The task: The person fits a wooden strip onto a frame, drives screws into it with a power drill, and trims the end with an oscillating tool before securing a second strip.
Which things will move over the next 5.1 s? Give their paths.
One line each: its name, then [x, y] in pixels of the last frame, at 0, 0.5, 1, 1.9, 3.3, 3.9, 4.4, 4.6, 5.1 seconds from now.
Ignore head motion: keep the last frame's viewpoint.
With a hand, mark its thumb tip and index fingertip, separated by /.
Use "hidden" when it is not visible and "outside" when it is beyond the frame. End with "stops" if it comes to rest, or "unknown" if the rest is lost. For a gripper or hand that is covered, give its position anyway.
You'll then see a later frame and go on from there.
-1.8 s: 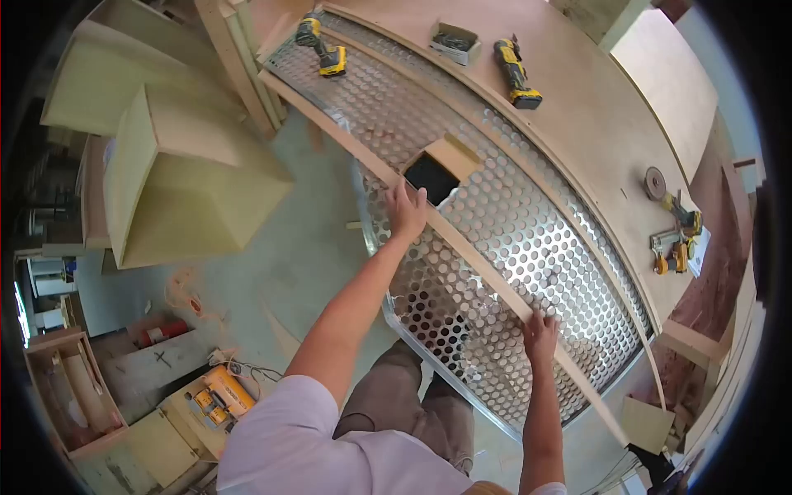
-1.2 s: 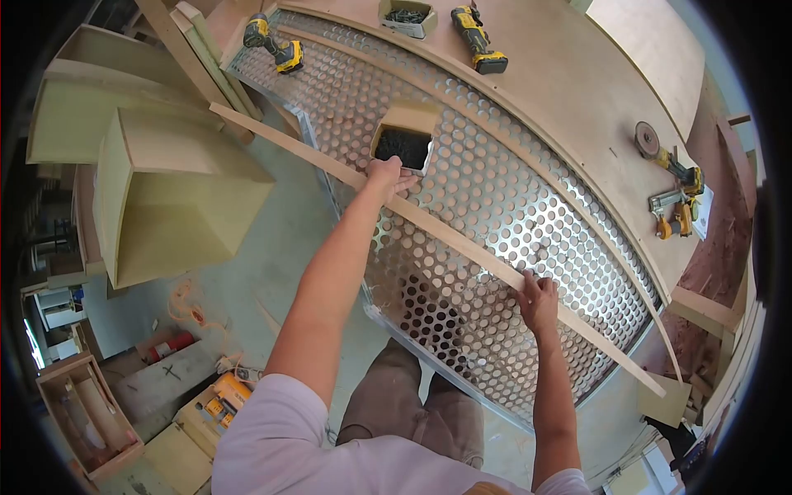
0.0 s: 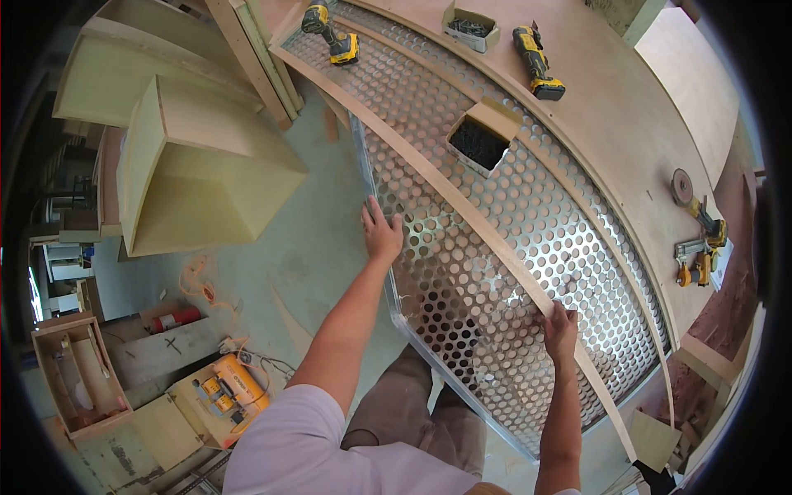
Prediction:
wide wooden strip: [448, 194] [464, 195] [464, 195] [464, 195] [464, 195] [464, 195] [464, 195] [433, 176] [422, 195]
thin wooden strip: [530, 146] [530, 146] [584, 158] [516, 174] [468, 204] [360, 145] [340, 105] [340, 92] [301, 47]
left hand: [398, 215]/[368, 196] [400, 214]/[371, 196] [399, 215]/[370, 195] [401, 217]/[369, 196] [400, 218]/[369, 195] [383, 229]/[373, 200] [297, 96]/[289, 99] [295, 65]/[285, 76] [296, 54]/[278, 62]
right hand: [546, 320]/[557, 301] [562, 298]/[577, 281] [638, 253]/[643, 249] [604, 337]/[611, 322] [536, 296]/[546, 286] [478, 278]/[508, 265] [462, 225]/[484, 203] [463, 224]/[481, 203] [469, 223]/[482, 208]

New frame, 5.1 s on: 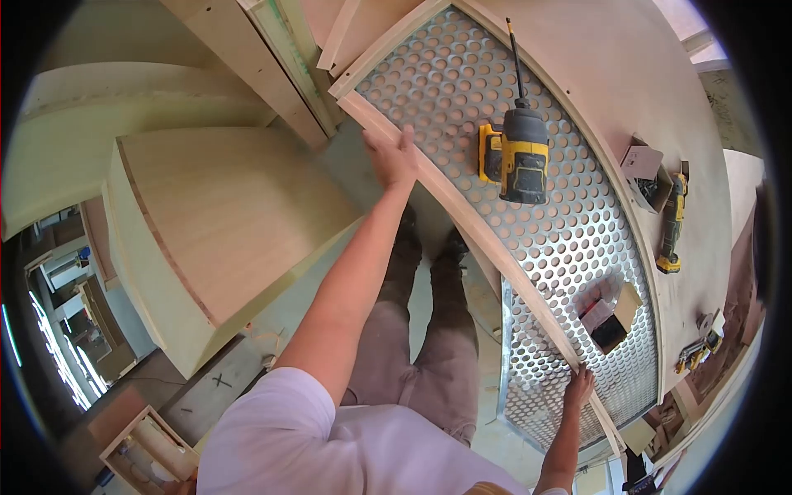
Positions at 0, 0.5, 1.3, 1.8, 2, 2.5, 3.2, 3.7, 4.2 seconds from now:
wide wooden strip: [507, 270] [503, 275] [485, 283] [474, 281] [472, 281] [473, 281] [491, 269] [510, 255] [522, 241]
thin wooden strip: [512, 266] [510, 263] [522, 279] [519, 281] [515, 281] [517, 281] hidden hidden hidden
left hand: [403, 130]/[361, 132] [395, 129]/[364, 128] [405, 119]/[361, 125] [400, 119]/[368, 127] [391, 121]/[359, 126] [388, 121]/[377, 125] [383, 119]/[359, 126] [378, 116]/[356, 119] [363, 104]/[344, 107]
right hand: [574, 373]/[585, 362] [583, 393]/[591, 379] [569, 377]/[579, 364] [565, 369]/[578, 355] [560, 364]/[571, 349] [553, 355]/[567, 337] [554, 356]/[565, 338] [540, 344]/[555, 324] [524, 322]/[538, 295]

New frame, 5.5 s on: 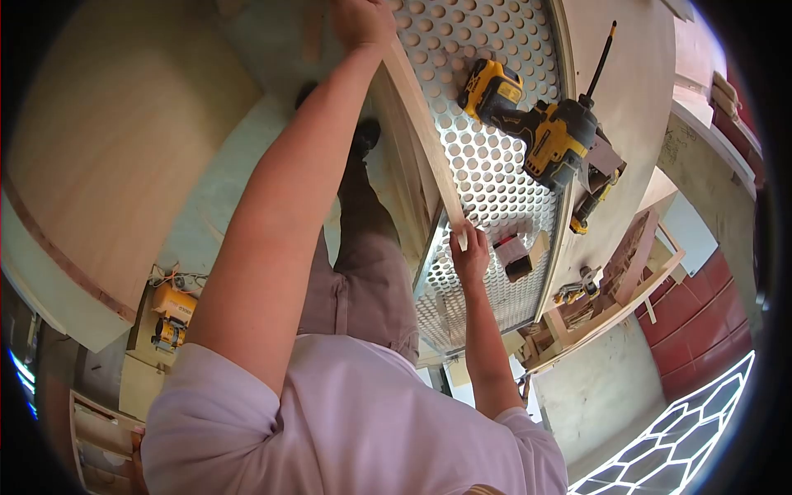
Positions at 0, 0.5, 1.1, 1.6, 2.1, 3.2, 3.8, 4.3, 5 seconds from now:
wide wooden strip: [438, 167] [433, 172] [441, 215] [442, 214] [439, 212] [426, 211] [425, 211] [416, 207] [451, 184]
right hand: [453, 236]/[466, 221] [454, 233]/[472, 221] [520, 259]/[521, 259] [553, 253]/[550, 259] [596, 180]/[594, 177] [611, 173]/[608, 171] [602, 178]/[599, 177] [589, 198]/[591, 186] [677, 104]/[674, 85]

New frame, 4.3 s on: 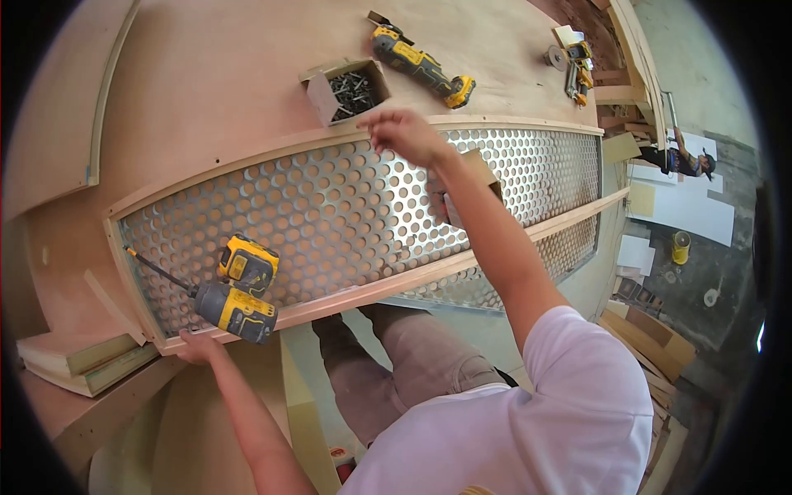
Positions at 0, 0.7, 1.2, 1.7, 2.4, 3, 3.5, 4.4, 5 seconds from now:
wide wooden strip: [377, 292] [321, 315] [285, 356] [285, 356] [285, 356] [285, 356] [285, 356] [287, 358] [296, 358]
yellow and black power drill: [240, 295] [240, 295] [240, 295] [212, 293] [193, 377] [171, 398] [160, 397] [157, 385] [161, 307]
small dark screw: hidden [111, 278] [216, 360] [196, 351] [173, 367] [172, 356] stops
left hand: [181, 327]/[182, 343] [178, 330]/[180, 348] [208, 362]/[221, 347] [192, 353]/[201, 344] [171, 369]/[172, 363] [172, 359]/[169, 351] [172, 358]/[170, 349] [185, 348]/[185, 351] [185, 345]/[188, 345]
right hand: [373, 130]/[358, 124] [118, 288]/[110, 273] [217, 368]/[215, 362] [220, 302]/[204, 284] [213, 390]/[200, 377] [189, 409]/[176, 398] [179, 407]/[166, 396] [177, 398]/[162, 381] [162, 317]/[146, 287]

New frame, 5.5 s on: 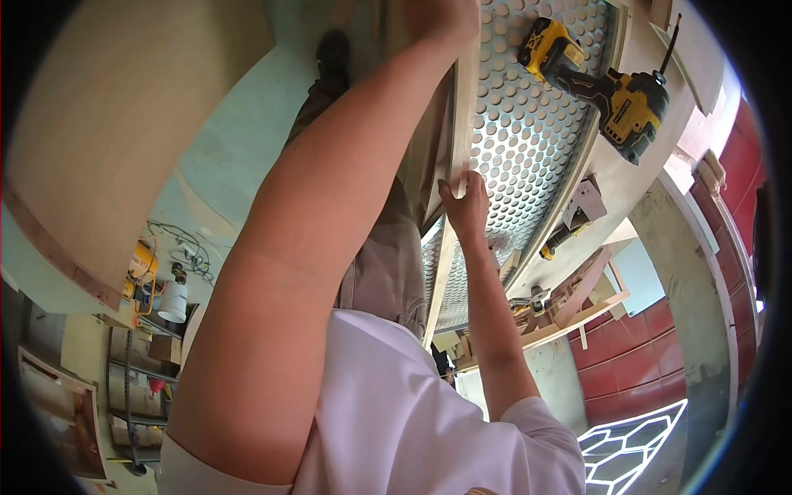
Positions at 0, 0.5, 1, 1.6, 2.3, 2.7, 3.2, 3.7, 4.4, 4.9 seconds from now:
wide wooden strip: [453, 217] [451, 222] [456, 203] [454, 200] [456, 187] stops
left hand: outside outside outside outside outside outside [486, 7]/outside [487, 8]/outside outside outside
right hand: [443, 179]/[463, 173] [445, 186]/[469, 172] [445, 217]/[459, 213] [445, 218]/[454, 215] [447, 198]/[460, 193] [447, 199]/[460, 197] [447, 199]/[459, 198] [447, 198]/[460, 196] [445, 200]/[462, 192] [444, 201]/[467, 183]

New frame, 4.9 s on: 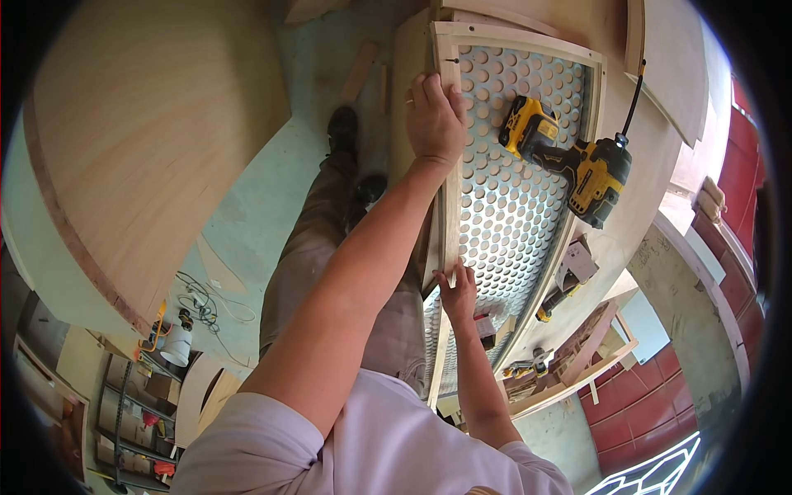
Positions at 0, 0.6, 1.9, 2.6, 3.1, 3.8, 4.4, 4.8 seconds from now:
wide wooden strip: [448, 260] [449, 266] [451, 259] [451, 256] [453, 252] [463, 246] [461, 257] [455, 258]
yellow and black power drill: [569, 162] [569, 162] [569, 162] [569, 162] [569, 162] [569, 162] [588, 183] [578, 206]
left hand: [458, 88]/[438, 75] [460, 88]/[437, 77] [457, 88]/[440, 78] [458, 87]/[437, 66] [459, 86]/[433, 60] [460, 83]/[440, 72] [457, 82]/[432, 69] [481, 88]/[436, 72]
right hand: [437, 274]/[458, 257] [443, 272]/[458, 268] [444, 266]/[449, 266] [443, 265]/[452, 266] [442, 265]/[449, 263] [443, 264]/[454, 262] [575, 174]/[575, 170] [552, 213]/[561, 191]

